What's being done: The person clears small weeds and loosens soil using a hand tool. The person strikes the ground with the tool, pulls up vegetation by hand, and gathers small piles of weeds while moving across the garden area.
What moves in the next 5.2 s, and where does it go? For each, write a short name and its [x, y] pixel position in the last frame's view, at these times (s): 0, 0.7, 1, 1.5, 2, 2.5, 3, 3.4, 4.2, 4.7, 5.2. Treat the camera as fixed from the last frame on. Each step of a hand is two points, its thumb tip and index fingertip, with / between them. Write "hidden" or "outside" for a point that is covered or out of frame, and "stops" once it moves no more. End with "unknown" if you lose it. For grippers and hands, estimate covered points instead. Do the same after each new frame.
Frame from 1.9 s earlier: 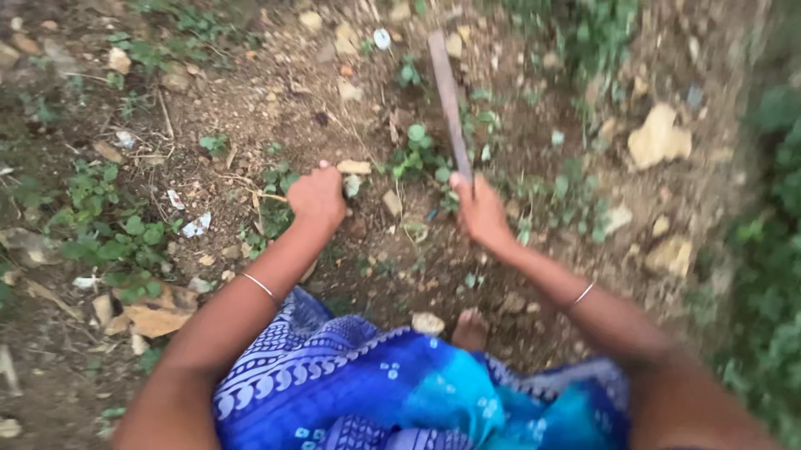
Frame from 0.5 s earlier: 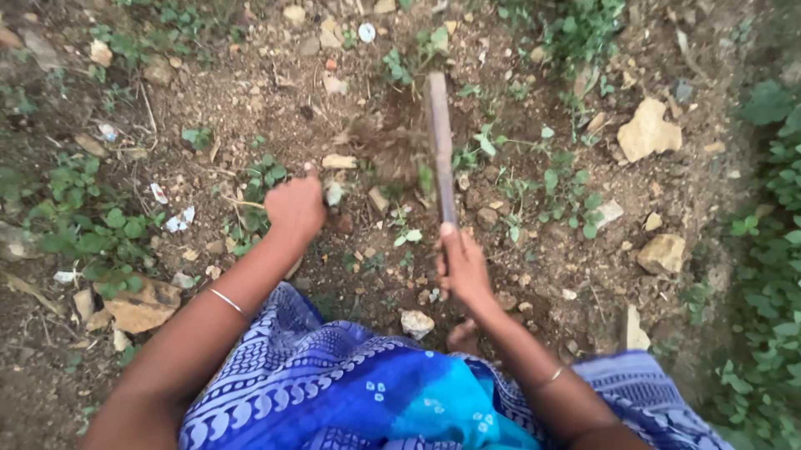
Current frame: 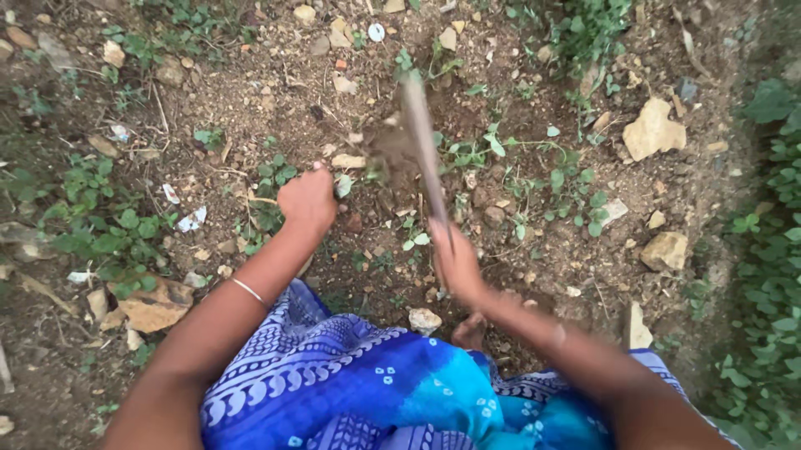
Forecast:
wooden-handled hand hoe: [427, 160] [451, 144] [472, 146] [493, 201] [516, 179] [520, 202] [599, 222] [637, 223] [633, 226] [617, 221] [627, 220]
bunch of green weeds: [320, 190] [320, 188] [323, 193] [321, 196] [317, 194] [318, 194] [419, 211] [439, 193] [471, 172] [502, 182] [496, 169]
left hand: [333, 198]/[315, 176] [336, 206]/[315, 184] [329, 204]/[316, 195] [324, 204]/[313, 196] [319, 202]/[308, 195] [330, 207]/[312, 179] [427, 202]/[462, 193] [425, 199]/[446, 174] [464, 173]/[477, 168] [498, 195]/[511, 167] [494, 176]/[495, 167]
right hand: [445, 236]/[443, 251] [467, 214]/[465, 232] [498, 222]/[494, 239] [507, 262]/[504, 284] [517, 256]/[519, 269] [543, 280]/[545, 292] [622, 300]/[614, 309] [631, 298]/[612, 304] [626, 299]/[605, 306] [614, 292]/[597, 299] [619, 286]/[600, 294]

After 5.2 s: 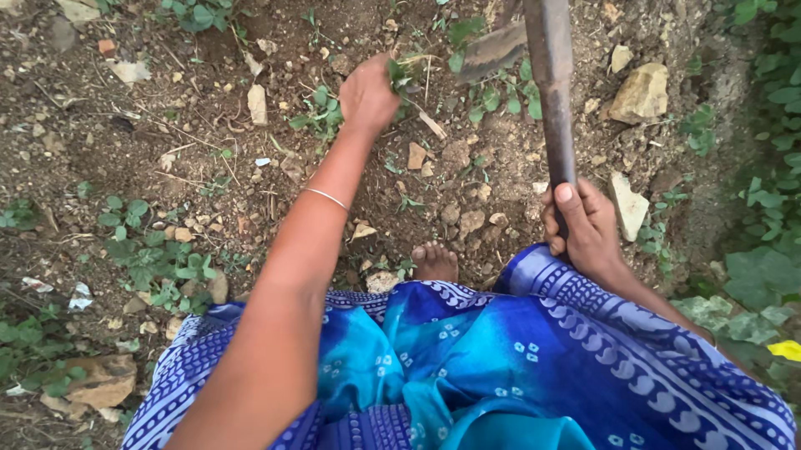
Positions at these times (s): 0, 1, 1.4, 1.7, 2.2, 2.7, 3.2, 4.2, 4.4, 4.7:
wooden-handled hand hoe: [554, 94] [540, 79] [515, 79] [502, 90] [495, 95] [504, 96] [426, 98] [257, 310] [319, 272] [346, 268]
bunch of green weeds: [396, 79] [347, 63] [285, 67] [310, 158] [329, 141] [308, 265] [295, 326] [306, 355] [308, 360] [280, 349]
left hand: [397, 88]/[393, 76] [353, 44]/[350, 61] [283, 88]/[281, 56] [312, 155]/[324, 132] [349, 150]/[319, 130] [318, 262]/[319, 240] [269, 328]/[288, 286] [344, 371]/[344, 351] [325, 367]/[329, 338] [291, 334]/[274, 314]
right hand: [563, 188]/[547, 201] [552, 184]/[538, 199] [540, 190]/[531, 204] [534, 191]/[527, 204] [529, 188]/[523, 203] [537, 190]/[530, 202] [500, 176]/[522, 172] [339, 311]/[343, 282] [379, 277]/[384, 252] [408, 285]/[418, 266]

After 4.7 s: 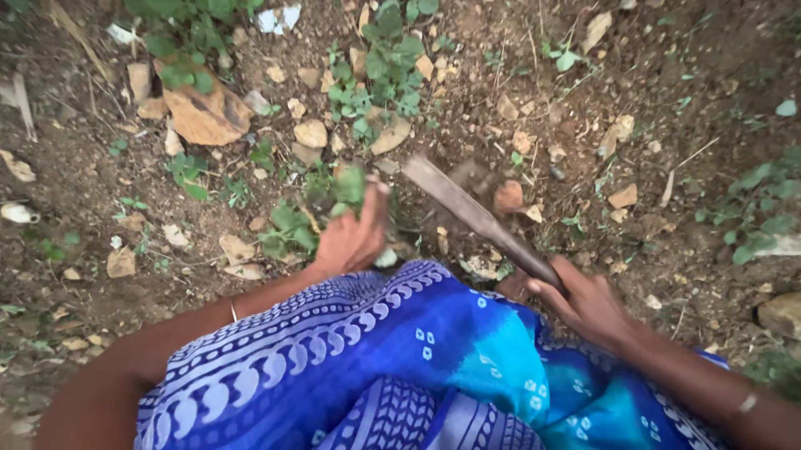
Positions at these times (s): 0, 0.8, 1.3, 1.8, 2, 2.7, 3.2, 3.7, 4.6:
wooden-handled hand hoe: [482, 222] [390, 212] [398, 258] [428, 79] [480, 86] [449, 130] [512, 114] outside [691, 52]
bunch of green weeds: [363, 231] [360, 279] [367, 241] [377, 189] [382, 168] [389, 218] [372, 137] [391, 132] [394, 138]
left hand: [383, 228]/[387, 200] [375, 295]/[393, 275] [371, 274]/[386, 257] [371, 174]/[378, 163] [372, 156]/[384, 143] [387, 211]/[393, 198] [360, 128]/[361, 113] [374, 126]/[373, 120] [377, 130]/[378, 129]
right hand: [535, 288]/[547, 279] [450, 281]/[465, 263] [473, 308]/[487, 287] [468, 172]/[478, 171] [498, 183]/[496, 202] [501, 231]/[515, 230] [552, 199]/[562, 190] [624, 100]/[633, 103] [689, 88]/[723, 85]

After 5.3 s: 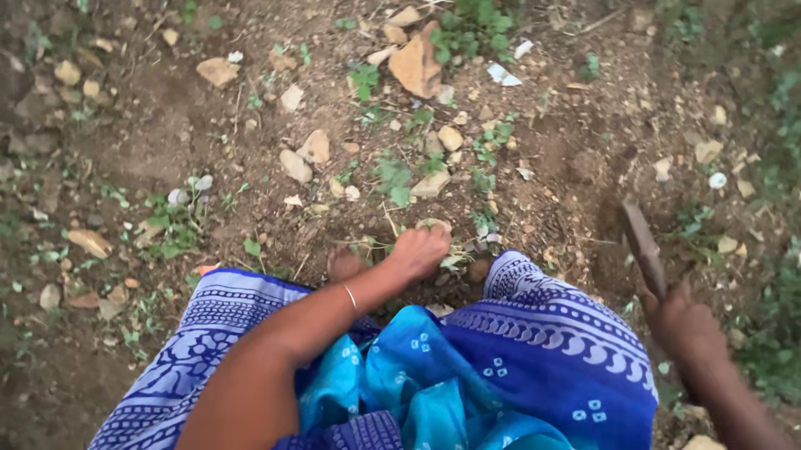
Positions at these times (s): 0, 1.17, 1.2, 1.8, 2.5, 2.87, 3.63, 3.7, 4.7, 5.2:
wooden-handled hand hoe: [648, 256] [539, 71] [540, 73] [522, 91] [414, 193] [357, 176] [407, 171] [416, 176] [373, 93] [458, 122]
bunch of green weeds: [441, 252] [472, 201] [479, 200] [415, 240] [406, 246] [404, 245] [411, 250] [407, 249] [409, 239] [403, 235]
left hand: [436, 244]/[436, 241] [470, 220]/[470, 212] [480, 227]/[481, 216] [427, 228]/[426, 228] [408, 242]/[411, 243] [415, 234]/[419, 237] [430, 237]/[429, 241] [427, 238]/[424, 240] [424, 233]/[426, 234] [420, 234]/[422, 233]
right hand: [647, 299]/[679, 302] [533, 116]/[571, 102] [532, 116]/[570, 101] [514, 137]/[544, 132] [462, 232]/[481, 219] [416, 223]/[420, 197] [446, 216]/[462, 200] [459, 221]/[477, 210] [438, 172]/[452, 160] [499, 204]/[510, 208]

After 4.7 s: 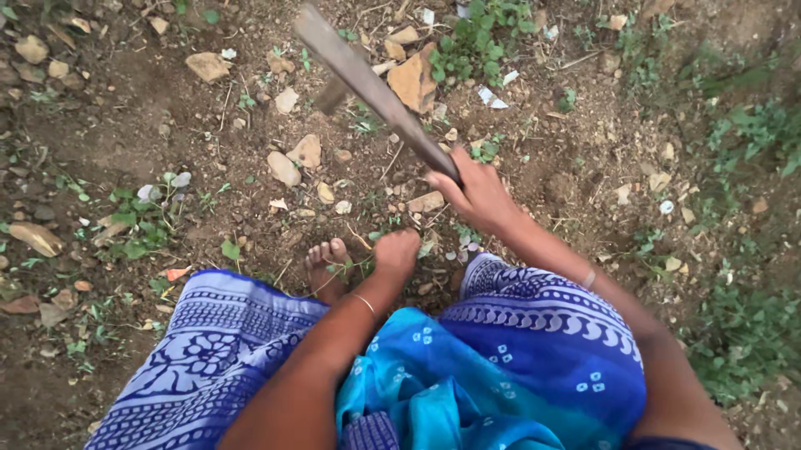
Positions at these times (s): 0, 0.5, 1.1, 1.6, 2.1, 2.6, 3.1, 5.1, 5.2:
wooden-handled hand hoe: [382, 100] [457, 136] [537, 210] [540, 228] [689, 254] [674, 254] [674, 255] hidden hidden
bunch of green weeds: [390, 247] [386, 243] [390, 246] [388, 246] [465, 198] [465, 201] [439, 193] [435, 174] [435, 197]
left hand: [406, 243]/[407, 243] [403, 244]/[404, 242] [401, 248]/[403, 242] [401, 244]/[399, 243] [464, 198]/[469, 182] [461, 199]/[460, 180] [458, 199]/[457, 162] [431, 204]/[412, 188] [427, 220]/[407, 206]
right hand: [439, 181]/[451, 171] [492, 215]/[500, 220] [566, 281]/[572, 281] [562, 291]/[568, 294] [683, 290]/[697, 298] [659, 276]/[675, 292] [663, 290]/[675, 299] [657, 179]/[675, 180] [683, 194]/[698, 195]

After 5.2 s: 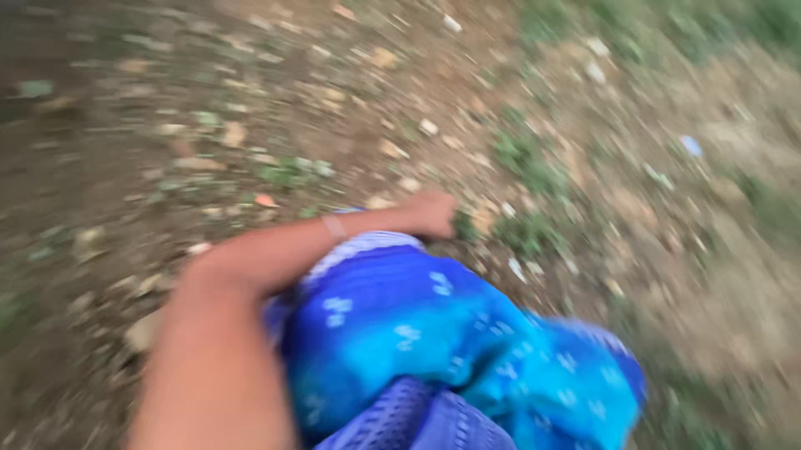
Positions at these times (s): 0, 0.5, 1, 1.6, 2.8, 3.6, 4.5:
wooden-handled hand hoe: hidden [662, 183] [482, 127] [461, 133] [442, 166] [435, 88] [440, 173]
bunch of green weeds: [461, 222] [452, 249] [408, 218] [395, 213] [375, 190] [421, 212] [398, 205]
left hand: [447, 230]/[441, 220] [440, 250]/[440, 243] [405, 226]/[401, 217] [391, 212]/[390, 210] [373, 198]/[365, 191] [413, 216]/[413, 218] [392, 204]/[392, 207]
right hand: [630, 389]/[643, 406] [629, 224]/[619, 230] [472, 157]/[467, 173] [461, 180]/[461, 197] [464, 214]/[469, 232] [431, 134]/[434, 151] [454, 209]/[463, 219]

